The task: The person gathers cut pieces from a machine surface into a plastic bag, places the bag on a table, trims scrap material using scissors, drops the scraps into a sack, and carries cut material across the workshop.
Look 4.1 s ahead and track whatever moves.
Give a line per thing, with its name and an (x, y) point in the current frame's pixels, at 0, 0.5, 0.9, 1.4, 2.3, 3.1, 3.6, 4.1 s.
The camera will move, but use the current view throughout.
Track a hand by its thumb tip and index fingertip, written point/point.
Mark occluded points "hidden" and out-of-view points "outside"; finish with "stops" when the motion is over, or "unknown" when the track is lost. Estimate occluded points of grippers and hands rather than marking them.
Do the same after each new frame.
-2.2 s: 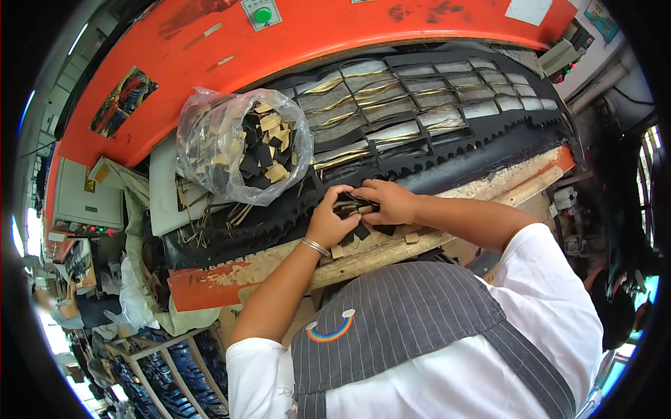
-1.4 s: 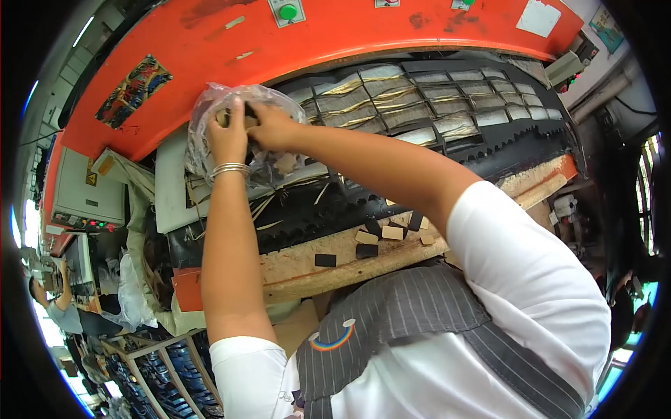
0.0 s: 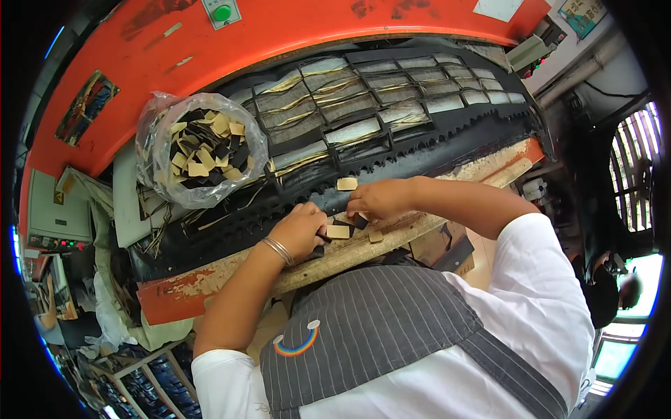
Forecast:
clear plastic bag of cut pieces: (201, 149) (201, 149) (201, 149) (201, 149) (201, 149) (139, 141) (65, 203) hidden
bunch of small cut pieces: (321, 239) (342, 227) (330, 223) (272, 261) (317, 246) (121, 141) hidden hidden
bunch of small cut pieces: (358, 219) (345, 188) (348, 184) (388, 205) (372, 233) hidden hidden hidden
left hand: (323, 241)/(321, 230) (336, 237)/(336, 227) (332, 230)/(330, 218) (275, 271)/(274, 258) (316, 254)/(325, 241) (106, 150)/(109, 169) unknown
right hand: (374, 223)/(353, 218) (354, 192)/(346, 180) (354, 201)/(347, 175) (397, 218)/(386, 206) (377, 243)/(372, 233) (113, 137)/(120, 128) unknown

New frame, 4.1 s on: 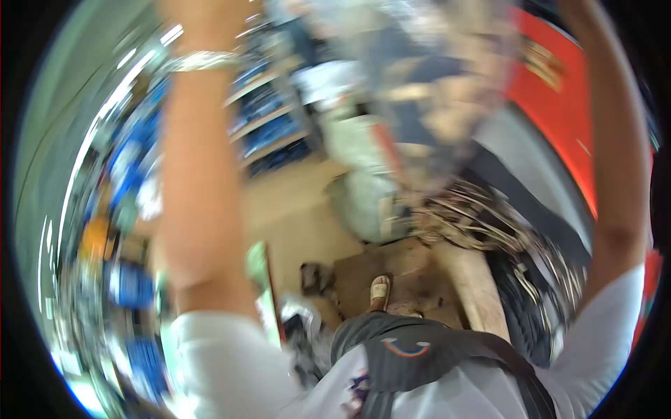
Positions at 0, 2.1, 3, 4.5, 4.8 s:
clear plastic bag of cut pieces: (430, 84) (184, 303) hidden hidden hidden
black and tan scrap lattice: (503, 241) (503, 241) hidden (555, 302) (555, 302)
left hand: outside (207, 292)/(200, 294) unknown

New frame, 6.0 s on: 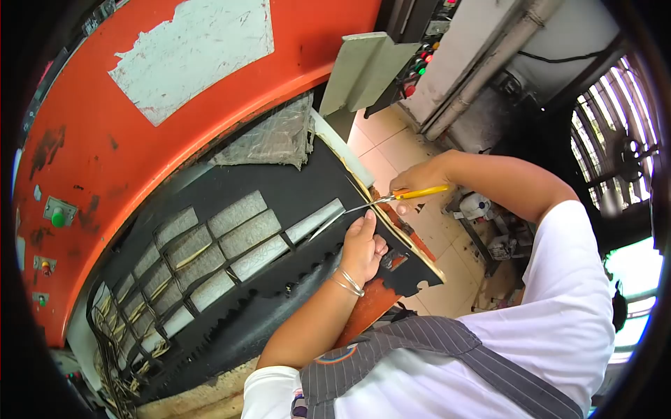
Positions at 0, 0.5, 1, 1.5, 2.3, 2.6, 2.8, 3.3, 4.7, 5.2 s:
yellow-handled scissors: (398, 196) (397, 211) (392, 214) (386, 220) (368, 257) (301, 267) (305, 277) (280, 281) (226, 272) (203, 281)
black and tan scrap lattice: (183, 278) (169, 285) (170, 287) (165, 300) (160, 313) (153, 324) (151, 327) (148, 346) (140, 356) (139, 342)
left hand: (369, 210)/(377, 221) (370, 226)/(382, 234) (373, 228)/(381, 243) (377, 234)/(378, 248) (321, 378)/(322, 359) (334, 374)/(322, 361) (321, 381)/(309, 373) outside outside (138, 406)/(126, 400)
right hand: (398, 214)/(406, 201) (399, 226)/(411, 217) (402, 221)/(407, 215) (395, 229)/(395, 220) (356, 254)/(369, 266) (285, 260)/(307, 282) (290, 263)/(310, 290) (272, 261)/(279, 298) (205, 274)/(246, 292) (189, 272)/(217, 303)

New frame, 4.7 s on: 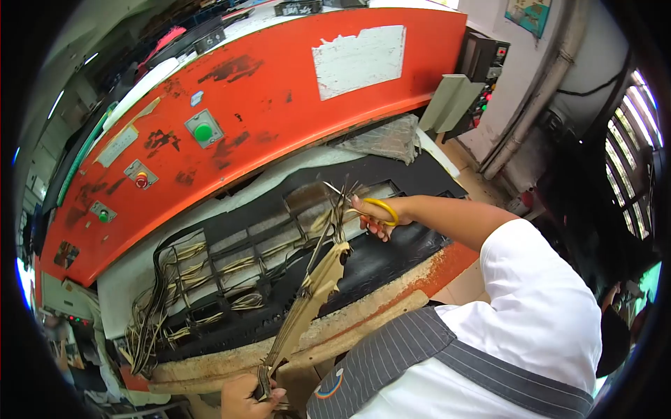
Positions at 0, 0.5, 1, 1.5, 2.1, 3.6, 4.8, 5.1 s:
yellow-handled scissors: (362, 207) (340, 211) (342, 228) (330, 204) (337, 204) hidden hidden hidden
black and tan scrap lattice: (241, 272) (216, 283) (207, 262) (211, 266) (210, 275) hidden (115, 350) (102, 354)
left hand: (286, 393)/(268, 383) (186, 341)/(169, 334) (305, 175)/(282, 172) (301, 170)/(292, 190) (308, 180)/(302, 196) unknown
right hand: (352, 199)/(368, 231) (334, 200)/(341, 236) (340, 210)/(336, 248) (327, 186)/(322, 226) (323, 207)/(326, 219) unknown

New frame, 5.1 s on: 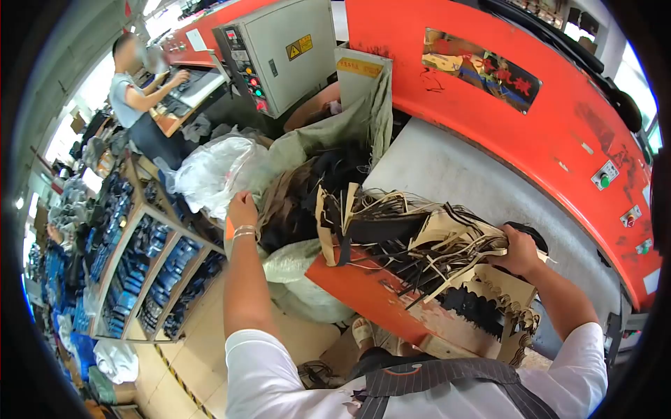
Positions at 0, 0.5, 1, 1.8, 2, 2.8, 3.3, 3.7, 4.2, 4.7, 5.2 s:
black and tan scrap lattice: (435, 251) (378, 204) (311, 205) (318, 203) (320, 201) (304, 180) (292, 198) (318, 175) hidden hidden hidden
green woven sack: (315, 194) (315, 200) (295, 198) (312, 211) (305, 203) (308, 191) (296, 186) (296, 186) (296, 186) hidden hidden
left hand: (249, 194)/(247, 193) (250, 181)/(246, 178) (222, 158)/(222, 162) (286, 304)/(279, 303) (269, 297)/(268, 283) (265, 163)/(260, 156) (209, 123)/(209, 125) (317, 200)/(311, 185) (308, 210)/(303, 193) unknown
right hand: (490, 261)/(499, 234) (424, 207)/(437, 184) (315, 188)/(316, 177) (318, 163)/(327, 153) (325, 156)/(337, 144) (336, 214)/(323, 172) (297, 205)/(282, 202) (329, 175)/(322, 160) (500, 310)/(504, 296) unknown

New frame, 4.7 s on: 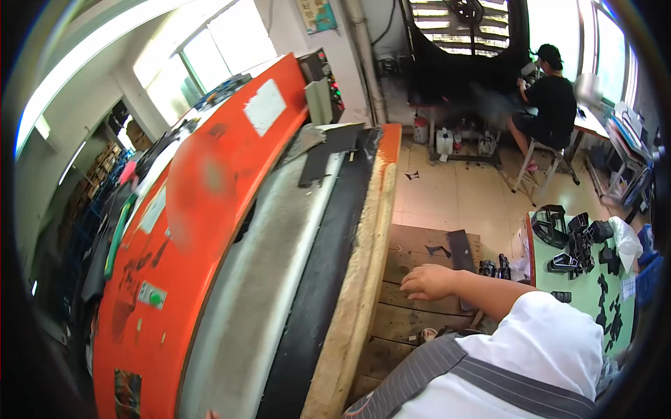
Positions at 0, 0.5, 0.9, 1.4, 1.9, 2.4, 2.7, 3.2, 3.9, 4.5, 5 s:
L-shaped stack of black sheets: (327, 147) (327, 147) (327, 147) (335, 140) (353, 142) (347, 155) (344, 157) (344, 156) (381, 157) (402, 130) (399, 120)

